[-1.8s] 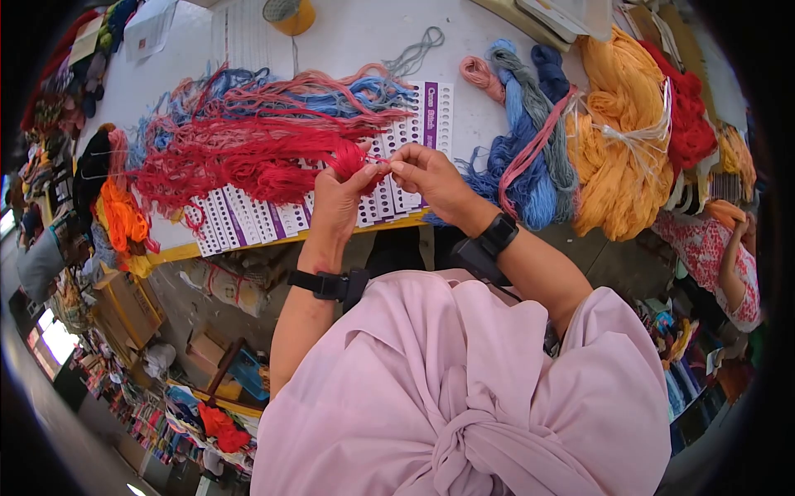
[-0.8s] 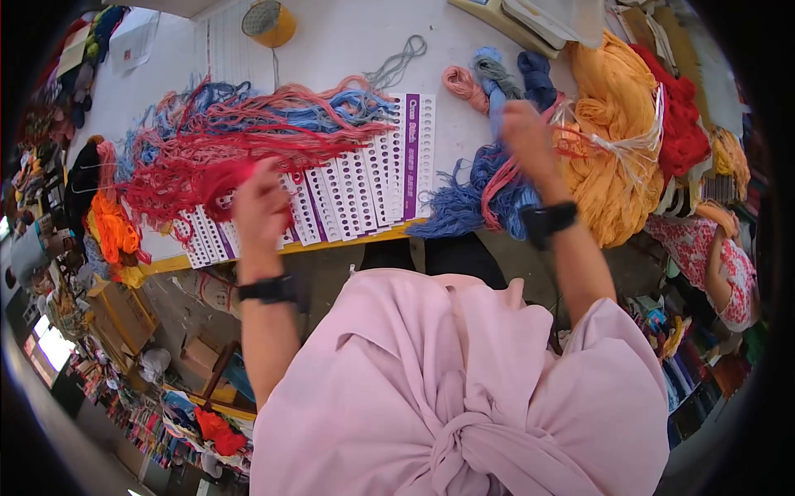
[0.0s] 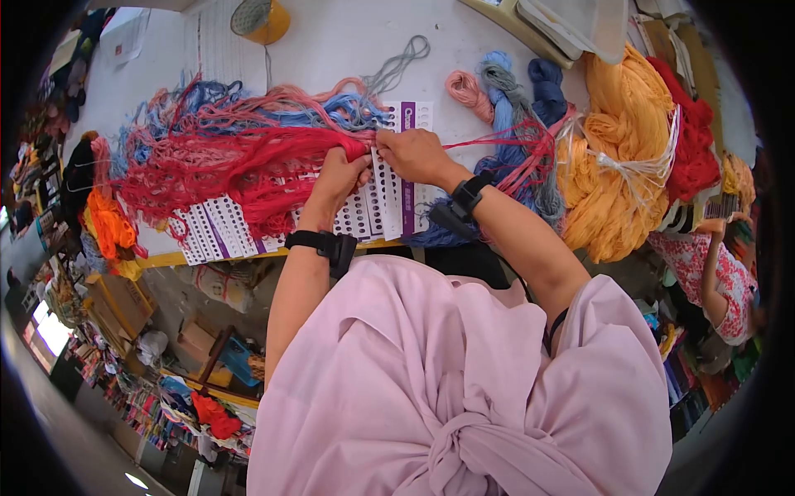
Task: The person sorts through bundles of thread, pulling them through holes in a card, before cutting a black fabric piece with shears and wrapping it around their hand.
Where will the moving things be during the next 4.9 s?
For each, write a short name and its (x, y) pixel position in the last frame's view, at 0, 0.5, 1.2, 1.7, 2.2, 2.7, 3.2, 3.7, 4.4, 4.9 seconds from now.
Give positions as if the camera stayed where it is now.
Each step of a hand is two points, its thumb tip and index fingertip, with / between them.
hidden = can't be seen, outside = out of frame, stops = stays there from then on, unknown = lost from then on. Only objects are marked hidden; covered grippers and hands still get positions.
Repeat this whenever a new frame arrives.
red thread bundle: (283, 161) (278, 162) (261, 173) (261, 176) (266, 181) (268, 182) (268, 181) (268, 186) stops
single red thread strand: (478, 143) (469, 141) (362, 150) (357, 152) hidden hidden hidden hidden hidden hidden
left hand: (372, 156)/(373, 163) (360, 150)/(352, 149) (305, 140)/(308, 143) (307, 160)/(329, 152) (337, 177)/(361, 164) (334, 180)/(361, 163) (341, 187)/(346, 161) (347, 191)/(350, 163) (356, 192)/(353, 166) (328, 201)/(332, 186)
right hand: (386, 150)/(385, 145) (387, 152)/(391, 145) (391, 155)/(395, 153) (391, 167)/(391, 162) (348, 190)/(349, 194) (346, 192)/(345, 195) (361, 189)/(358, 196) (373, 182)/(369, 190) (368, 195)/(366, 199) (386, 191)/(385, 200)

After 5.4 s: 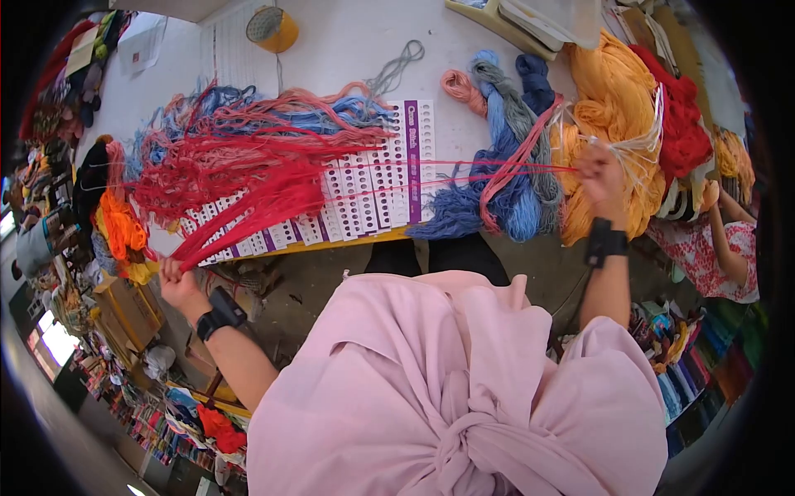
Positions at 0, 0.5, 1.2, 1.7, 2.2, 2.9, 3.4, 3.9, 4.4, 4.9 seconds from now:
red thread bundle: (263, 205) (287, 169) (292, 164) (293, 164) (289, 167) hidden (158, 381) (184, 366) (176, 329) (237, 278)
single red thread strand: (460, 171) (483, 120) (485, 121) (485, 131) (484, 142) hidden hidden hidden hidden hidden
left hand: (161, 262)/(157, 250) (365, 143)/(372, 143) (389, 147)/(385, 147) (378, 132)/(385, 134) (373, 138)/(377, 144) unknown
right hand: (606, 145)/(608, 154) (417, 143)/(418, 143) (403, 140)/(404, 137) (403, 146)/(407, 147) (403, 146)/(411, 151) (402, 145)/(412, 150) (183, 445)/(145, 421) (175, 421)/(181, 411) (168, 404)/(157, 400) (236, 376)/(257, 373)

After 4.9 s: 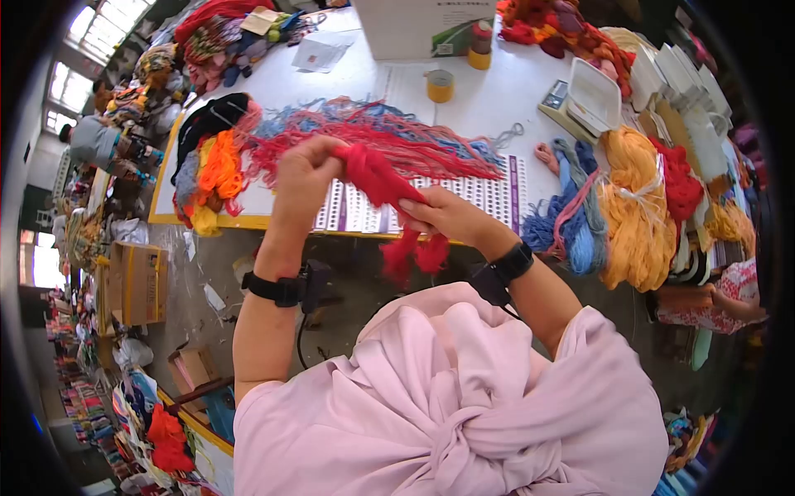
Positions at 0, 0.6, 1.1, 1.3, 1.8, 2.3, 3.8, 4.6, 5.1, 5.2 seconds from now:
red thread bundle: (391, 192) (568, 241) (591, 197) (597, 203) stops
black yarn skein: (209, 122) (209, 122) (209, 122) (209, 122) (209, 122) (209, 122) (213, 138) (226, 128) stops
left hand: (342, 155)/(351, 147) (571, 152)/(574, 156) (526, 153)/(514, 147) (465, 187)/(451, 184) (316, 289)/(319, 285) (272, 262)/(275, 259) (170, 178)/(170, 173) (211, 147)/(213, 146) (216, 153)/(211, 141) (226, 163)/(219, 153)
right hand: (405, 207)/(412, 229) (610, 283)/(605, 291) (618, 237)/(623, 227) (589, 255)/(576, 236) (466, 98)/(437, 83) (67, 215)/(48, 201) (291, 246)/(301, 245) (328, 202)/(335, 204) (349, 143)/(359, 132) (347, 128)/(359, 112)

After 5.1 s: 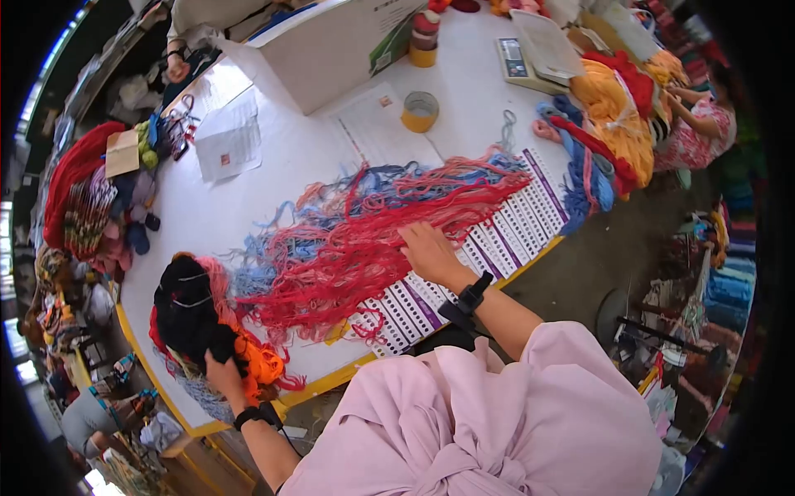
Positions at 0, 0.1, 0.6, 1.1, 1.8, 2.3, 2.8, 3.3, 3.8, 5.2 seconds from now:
black yarn skein: (193, 316) (193, 315) (197, 315) (200, 314) (199, 308) (198, 306) (202, 307) (200, 307) (198, 307) (228, 261)
left hand: (226, 356)/(206, 348) (244, 353)/(223, 349) (265, 345)/(253, 355) (265, 343)/(256, 354) (264, 338)/(255, 341) (263, 337)/(256, 338) (265, 334)/(260, 335) unknown
right hand: (405, 252)/(404, 232) (390, 237)/(389, 209) (378, 230)/(375, 202) unknown

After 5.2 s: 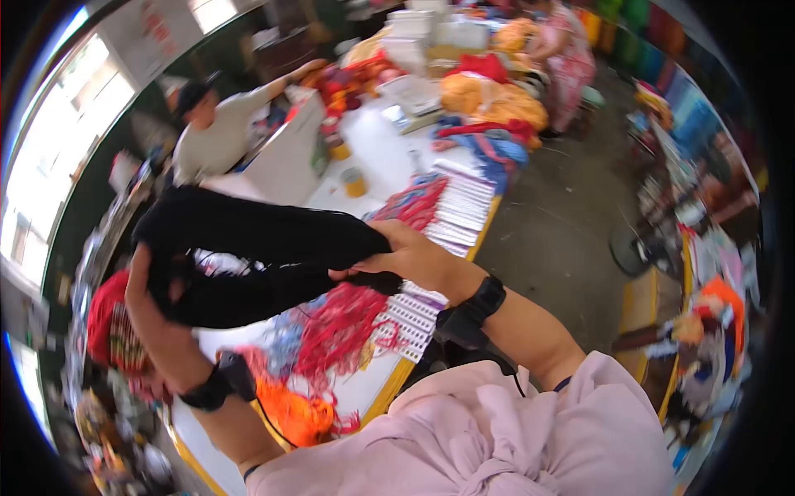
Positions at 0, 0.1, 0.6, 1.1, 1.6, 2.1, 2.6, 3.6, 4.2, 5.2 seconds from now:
black yarn skein: (255, 248) (282, 232) (574, 284) (659, 360) (706, 379) (725, 371) (731, 368) (726, 374) (721, 368) (626, 332)
left hand: (141, 262)/(154, 234) (174, 242)/(170, 218) (464, 275)/(478, 206) (652, 366)/(651, 361) (702, 382)/(699, 376) (733, 352)/(722, 364) (740, 349)/(731, 361) (736, 358)/(726, 365) (731, 343)/(724, 351) (584, 423)/(568, 390)
right hand: (353, 273)/(345, 263) (397, 266)/(393, 264) (673, 375)/(666, 325) (665, 363)/(666, 349) (712, 377)/(717, 368) (723, 381)/(724, 373) (717, 426)/(716, 427) unknown

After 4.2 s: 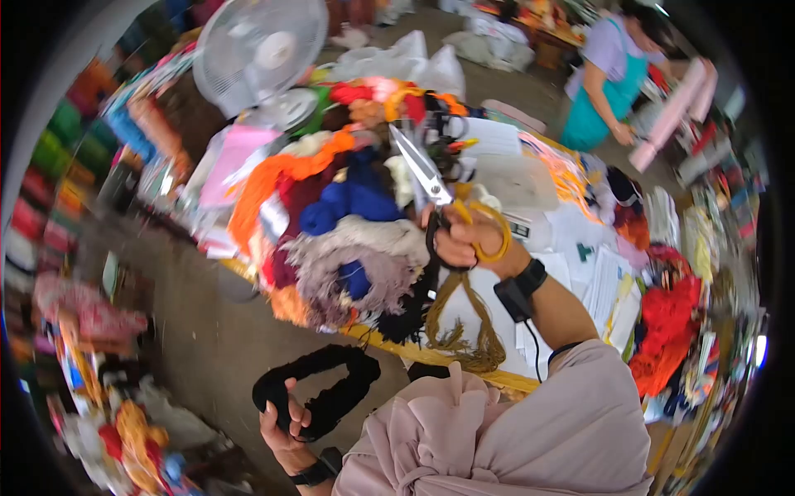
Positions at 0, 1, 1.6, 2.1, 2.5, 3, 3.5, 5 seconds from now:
black yarn skein: (317, 387) outside outside outside hidden hidden outside outside
large yellow-handled shears: (445, 202) hidden outside hidden hidden hidden outside outside
left hand: (263, 403)/(287, 381) outside outside outside unknown
right hand: (455, 239)/(418, 219) outside outside unknown

